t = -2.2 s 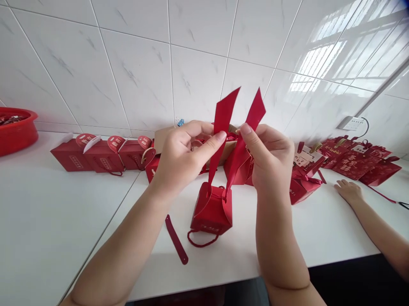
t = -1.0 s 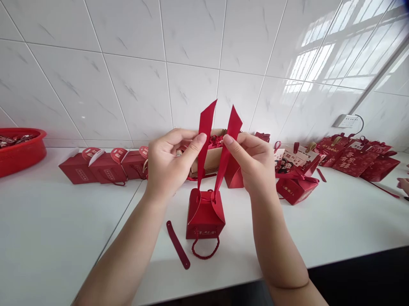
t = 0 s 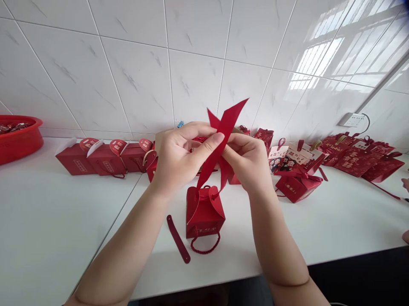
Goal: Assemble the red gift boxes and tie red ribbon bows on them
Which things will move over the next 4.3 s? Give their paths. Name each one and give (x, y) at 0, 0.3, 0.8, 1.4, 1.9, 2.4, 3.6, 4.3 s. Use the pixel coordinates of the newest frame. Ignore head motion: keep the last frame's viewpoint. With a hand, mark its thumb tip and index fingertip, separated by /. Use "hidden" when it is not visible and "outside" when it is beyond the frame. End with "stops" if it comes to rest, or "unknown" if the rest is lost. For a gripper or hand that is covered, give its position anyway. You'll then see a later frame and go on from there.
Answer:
red gift box with red cord handle: (205, 213) (204, 214) (205, 213) (207, 207) stops
red satin ribbon: (220, 140) (214, 143) (217, 140) (212, 149) (212, 153) (219, 174) (211, 186) (209, 187)
left hand: (228, 135)/(222, 139) (221, 134)/(218, 136) (214, 131)/(216, 133) (218, 175)/(208, 180) (215, 131)/(220, 159) (192, 151)/(195, 162) (208, 190)/(205, 187) (201, 188)/(196, 194)
right hand: (216, 141)/(211, 146) (210, 151)/(207, 155) (221, 138)/(214, 160) (219, 148)/(221, 162) (221, 154)/(215, 163) (253, 177)/(248, 187) (216, 194)/(212, 189) (222, 186)/(223, 192)

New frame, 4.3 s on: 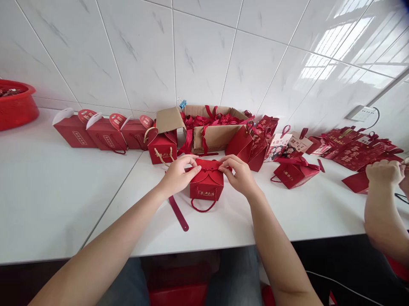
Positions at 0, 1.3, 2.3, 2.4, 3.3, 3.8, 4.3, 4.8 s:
red gift box with red cord handle: (206, 184) (211, 190) stops
red satin ribbon: (209, 166) (216, 169) (223, 164) (223, 168) (222, 168) (218, 171) (220, 168) (218, 173)
left hand: (201, 166)/(196, 172) (207, 172)/(202, 176) (219, 163)/(217, 162) (215, 164)/(215, 163) (208, 165)/(212, 167) (211, 165)/(216, 167) (208, 164)/(212, 167) (209, 166)/(214, 170)
right hand: (221, 166)/(222, 172) (227, 167)/(222, 165) (232, 162)/(233, 165) (234, 162)/(234, 171) (241, 172)/(238, 178) (221, 170)/(218, 176) (233, 176)/(239, 177) (217, 173)/(219, 176)

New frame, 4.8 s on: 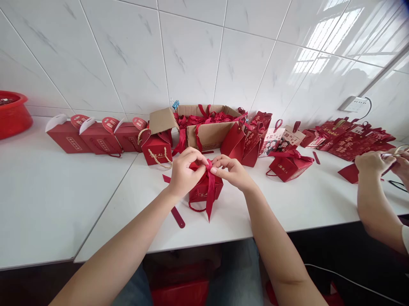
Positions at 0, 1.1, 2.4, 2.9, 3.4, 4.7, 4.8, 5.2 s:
left hand: (202, 163)/(206, 167) (210, 161)/(208, 160) (203, 168)/(200, 171) (204, 166)/(198, 167) (211, 168)/(211, 171) (205, 171)/(203, 162) stops
right hand: (210, 170)/(212, 173) (208, 165)/(210, 163) (211, 171)/(208, 171) (211, 169)/(209, 171) (213, 174)/(207, 175) (208, 167)/(209, 168) (207, 167)/(208, 169) (205, 168)/(204, 170)

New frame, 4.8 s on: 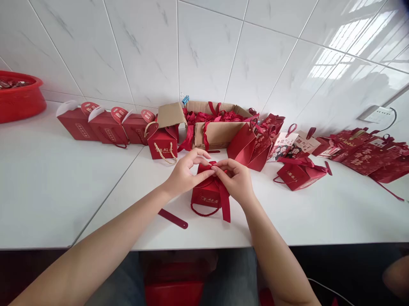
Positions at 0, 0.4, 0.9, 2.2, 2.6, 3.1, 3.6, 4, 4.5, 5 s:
red gift box with red cord handle: (208, 189) (205, 188) (203, 188) (202, 190) (200, 191) (204, 191) (204, 192) stops
red satin ribbon: (214, 172) (212, 170) (208, 171) (209, 171) (209, 171) (207, 174) (207, 177) (208, 175) (207, 175) (206, 172)
left hand: (213, 171)/(209, 161) (210, 170)/(207, 161) (208, 170)/(205, 159) (208, 176)/(205, 174) (207, 170)/(203, 175) (203, 173)/(204, 175) (203, 173)/(205, 175) (204, 172)/(206, 172) (204, 170)/(208, 171) (202, 167)/(206, 166)
right hand: (213, 167)/(214, 169) (211, 168)/(209, 170) (209, 170)/(207, 171) (211, 170)/(208, 173) (212, 169)/(208, 175) (219, 173)/(217, 177) (230, 175)/(230, 173) (215, 174)/(208, 167) (214, 175)/(206, 175) (219, 175)/(203, 168)

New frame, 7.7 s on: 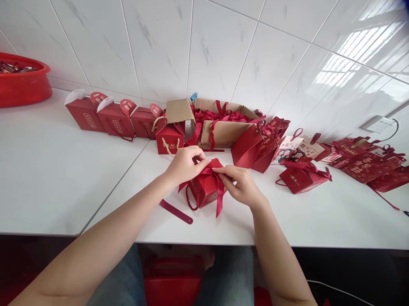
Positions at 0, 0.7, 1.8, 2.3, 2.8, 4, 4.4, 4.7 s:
red satin ribbon: (210, 171) (209, 170) (212, 169) (212, 169) (211, 169) (211, 170) (219, 171) (221, 170)
left hand: (212, 160)/(205, 166) (209, 159)/(203, 165) (212, 165)/(210, 163) (211, 164)/(211, 166) (211, 161)/(210, 165) (208, 160)/(215, 157) (215, 171)/(217, 169) (219, 172)/(219, 169)
right hand: (223, 175)/(211, 172) (223, 175)/(208, 172) (224, 173)/(212, 170) (224, 173)/(211, 171) (224, 173)/(211, 172) (230, 175)/(226, 165) (228, 169)/(227, 172) (226, 168)/(224, 169)

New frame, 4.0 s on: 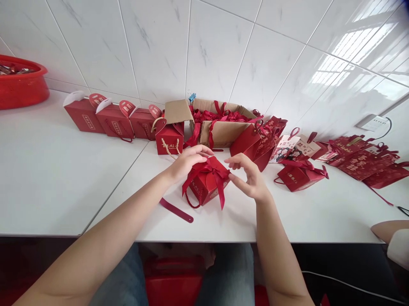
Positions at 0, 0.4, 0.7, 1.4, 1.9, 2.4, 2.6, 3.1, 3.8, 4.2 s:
red satin ribbon: (211, 169) (218, 170) stops
left hand: (207, 159)/(214, 157) (214, 170)/(216, 168) (218, 171)/(219, 168) (217, 170)/(218, 169) (218, 171)/(218, 169) (217, 172)/(218, 172) (216, 172)/(217, 171) (217, 172)/(217, 172) stops
right hand: (229, 173)/(225, 164) (227, 168)/(226, 171) (225, 167)/(223, 169) (216, 177)/(220, 175) (218, 171)/(224, 177) (219, 166)/(227, 176) (216, 169)/(227, 178) (220, 165)/(219, 176) (222, 164)/(224, 175) (223, 163)/(221, 172)

